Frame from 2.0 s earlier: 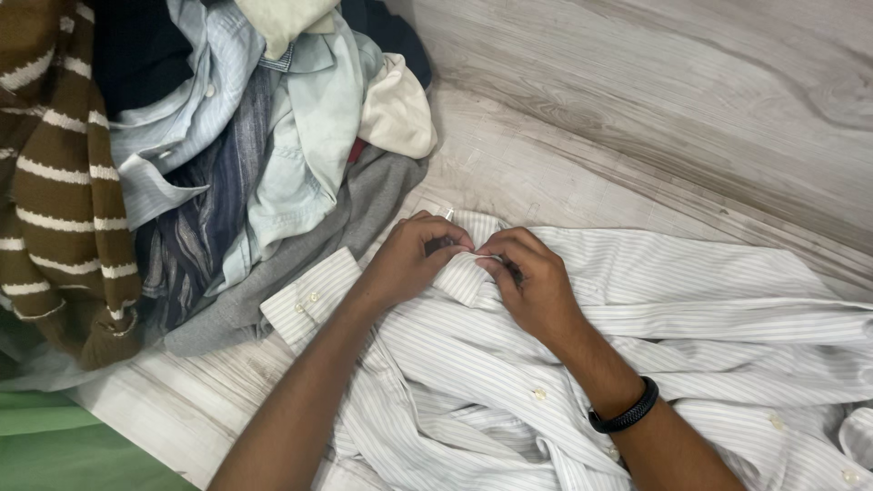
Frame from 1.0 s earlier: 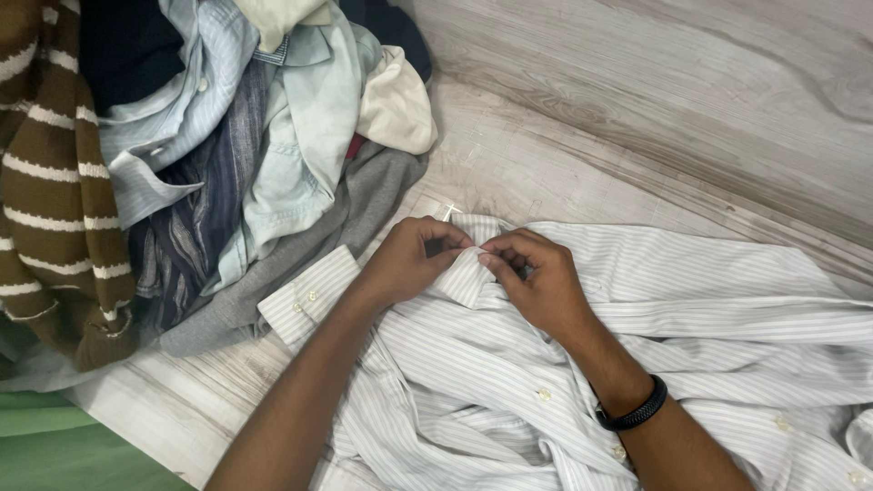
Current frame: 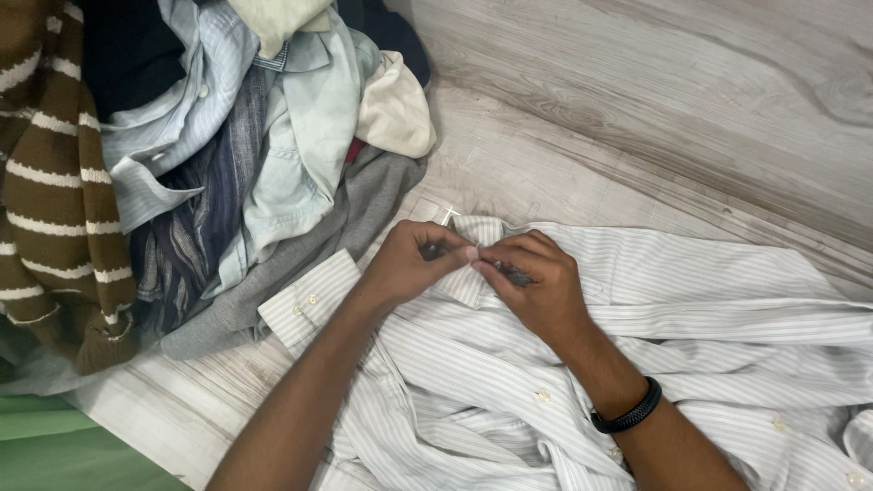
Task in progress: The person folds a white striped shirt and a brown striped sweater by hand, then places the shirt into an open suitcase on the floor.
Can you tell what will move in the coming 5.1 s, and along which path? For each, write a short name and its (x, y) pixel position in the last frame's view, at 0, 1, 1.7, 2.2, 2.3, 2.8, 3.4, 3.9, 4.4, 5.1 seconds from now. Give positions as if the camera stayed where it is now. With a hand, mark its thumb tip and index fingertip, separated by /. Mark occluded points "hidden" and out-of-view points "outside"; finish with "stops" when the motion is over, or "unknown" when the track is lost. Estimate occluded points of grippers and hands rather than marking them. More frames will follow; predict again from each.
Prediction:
white striped button-up shirt: (630, 357) (633, 359) (603, 383) (604, 392) (589, 388) (585, 392) (582, 389) (626, 422) outside outside
left hand: (473, 256)/(472, 255) (478, 256)/(466, 233) (447, 243)/(450, 229) (435, 227)/(428, 204) (466, 282)/(467, 245) (368, 236)/(390, 208) (460, 271)/(454, 262) (450, 246)/(439, 221) outside/(865, 375) outside
right hand: (477, 267)/(482, 255) (482, 271)/(487, 264) (516, 276)/(516, 259) (761, 374)/(768, 344) (806, 369)/(820, 334) (862, 328)/outside (840, 401)/(855, 386) outside outside outside

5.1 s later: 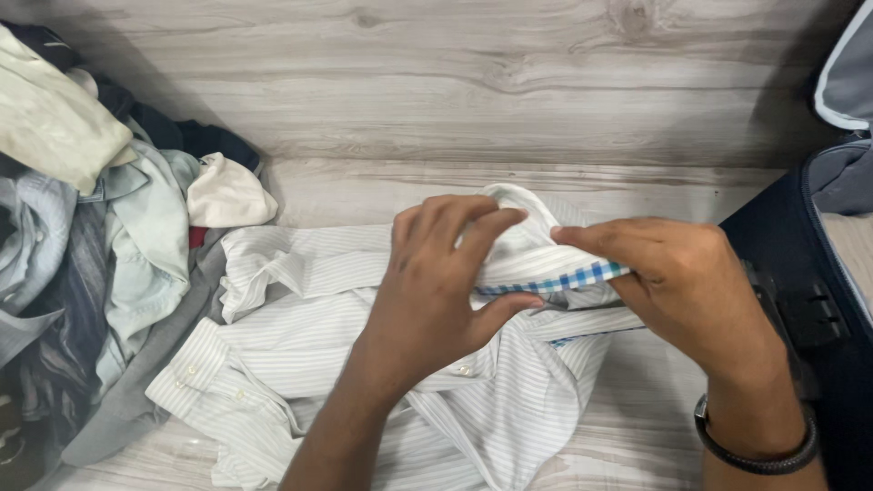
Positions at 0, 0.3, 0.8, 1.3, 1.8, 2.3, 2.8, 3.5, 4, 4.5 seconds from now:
white striped button-up shirt: (436, 382) (380, 335) (408, 350) (391, 350) (395, 343) (388, 348) (399, 377) (372, 329) (505, 282) (574, 161)
left hand: (541, 308)/(514, 211) (515, 295)/(509, 237) (472, 264)/(448, 206) (427, 236)/(432, 209) (428, 225)/(416, 183) (432, 210)/(409, 215) (519, 262)/(478, 226) (536, 283)/(522, 199) (436, 410)/(437, 280) (627, 286)/(605, 221)
right hand: (603, 256)/(562, 234) (582, 278)/(544, 234) (627, 204)/(658, 210) (587, 265)/(604, 212) (600, 235)/(604, 208) (576, 239)/(592, 214) (550, 240)/(572, 176) (511, 304)/(514, 249) (675, 93)/(678, 61) (112, 76)/outside

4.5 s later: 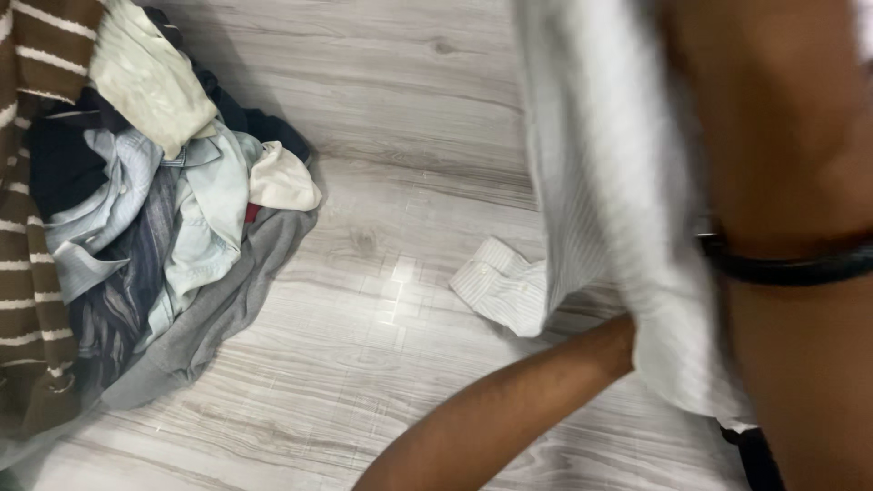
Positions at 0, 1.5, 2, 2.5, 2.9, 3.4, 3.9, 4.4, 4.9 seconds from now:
white striped button-up shirt: (621, 191) (497, 326) (445, 336) (440, 340) (448, 379) (449, 356) (452, 339) stops
left hand: (646, 310)/(628, 252) (302, 308)/(318, 289) (267, 371)/(273, 364) (288, 395)/(274, 323) (260, 443)/(283, 351) (447, 454)/(444, 372) (328, 231)/(310, 206) (275, 214)/(261, 214) (229, 209)/(230, 212)
right hand: (302, 83)/(291, 6) (634, 458)/(646, 425) (610, 453)/(597, 397) (707, 408)/(685, 376) (650, 484)/(639, 441) (590, 432)/(581, 418) (559, 253)/(586, 225) (654, 270)/(668, 258) (647, 218)/(662, 178)

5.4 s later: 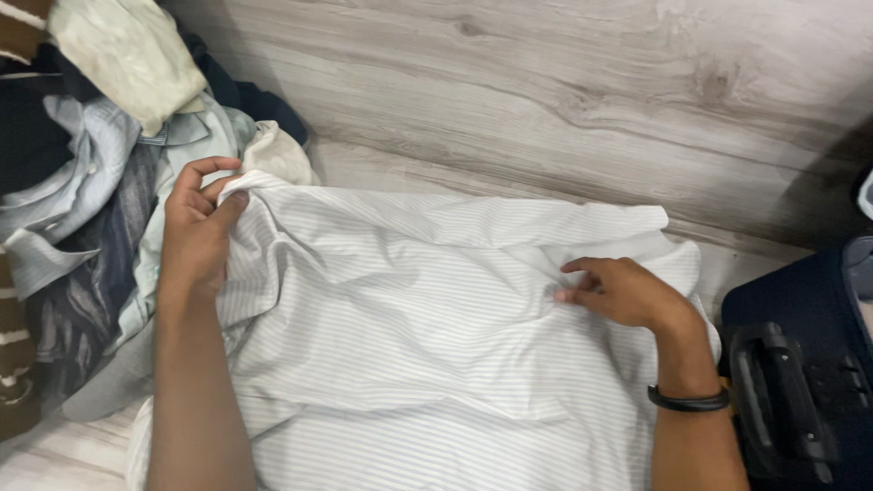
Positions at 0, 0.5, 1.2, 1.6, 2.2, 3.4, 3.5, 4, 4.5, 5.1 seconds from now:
white striped button-up shirt: (436, 348) (445, 353) (451, 318) (466, 329) (461, 356) (463, 355) (453, 355) (460, 353) (463, 355) (455, 349)
left hand: (248, 195)/(237, 162) (332, 238)/(344, 211) (266, 204)/(252, 178) (238, 188)/(235, 174) (194, 198)/(166, 159) (345, 232)/(317, 196) (342, 237)/(316, 196) (340, 240)/(317, 202) (346, 238)/(330, 204) (672, 348)/(671, 333)
right hand: (559, 297)/(570, 269) (357, 249)/(351, 212) (520, 83)/(517, 70) (683, 163)/(687, 146) (545, 166)/(538, 114) (616, 354)/(627, 309) (664, 351)/(675, 309) (582, 390)/(582, 362) (673, 390)/(677, 368) (676, 383)/(686, 370)

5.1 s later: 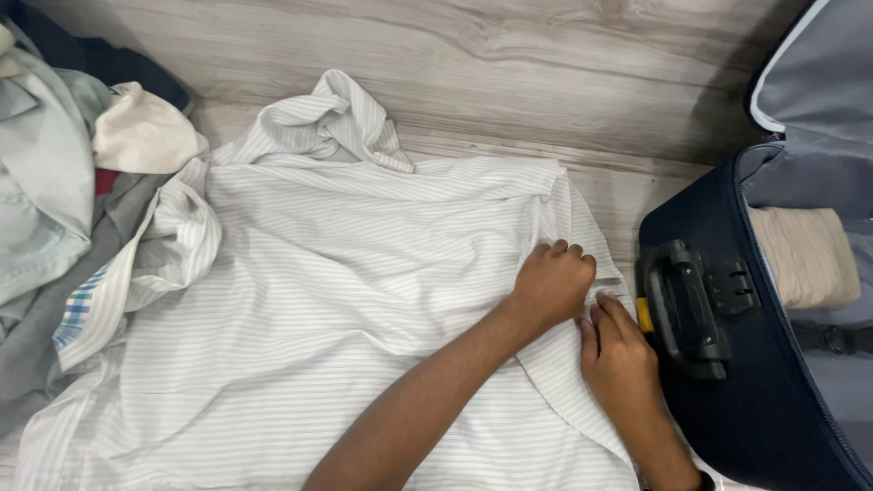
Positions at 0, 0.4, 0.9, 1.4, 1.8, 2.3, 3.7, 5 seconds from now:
white striped button-up shirt: (375, 321) (379, 315) (420, 328) (411, 329) (407, 326) (388, 324) (381, 345) (392, 295)
left hand: (582, 290)/(581, 275) (560, 241)/(585, 240) (548, 173)/(559, 176) (516, 190)/(528, 190) (500, 170)/(502, 169) (476, 187)/(483, 173) (172, 211)/(180, 188) (245, 178)/(224, 134)
right hand: (588, 322)/(596, 308) (574, 343)/(602, 302) (632, 368)/(649, 359) (528, 378)/(530, 350) (530, 362)/(552, 312) (544, 379)/(602, 328) (531, 311)/(551, 263) (509, 186)/(530, 160)

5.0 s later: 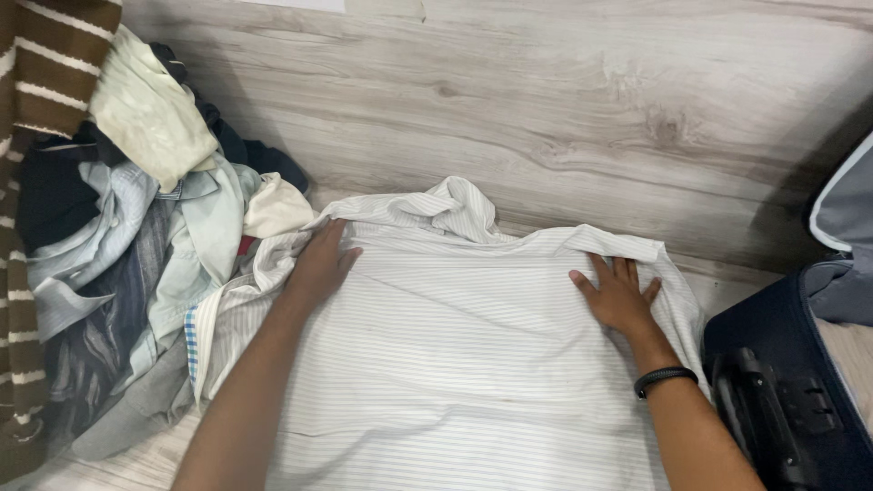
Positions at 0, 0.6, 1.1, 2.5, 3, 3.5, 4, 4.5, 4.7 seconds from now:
white striped button-up shirt: (464, 361) (459, 374) (445, 379) (458, 392) (460, 382) (468, 388) (463, 385) (459, 381) (460, 379)
left hand: (357, 250)/(348, 217) (337, 316)/(314, 278) (324, 292)/(318, 257) (340, 358)/(334, 305) (325, 414)/(310, 357) (312, 425)/(324, 399) outside outside outside
right hand: (573, 273)/(592, 252) (546, 304)/(567, 276) (560, 304)/(579, 269) (562, 384)/(592, 339) (555, 451)/(567, 386) (577, 478)/(580, 430) outside outside/(658, 471) outside/(683, 478)

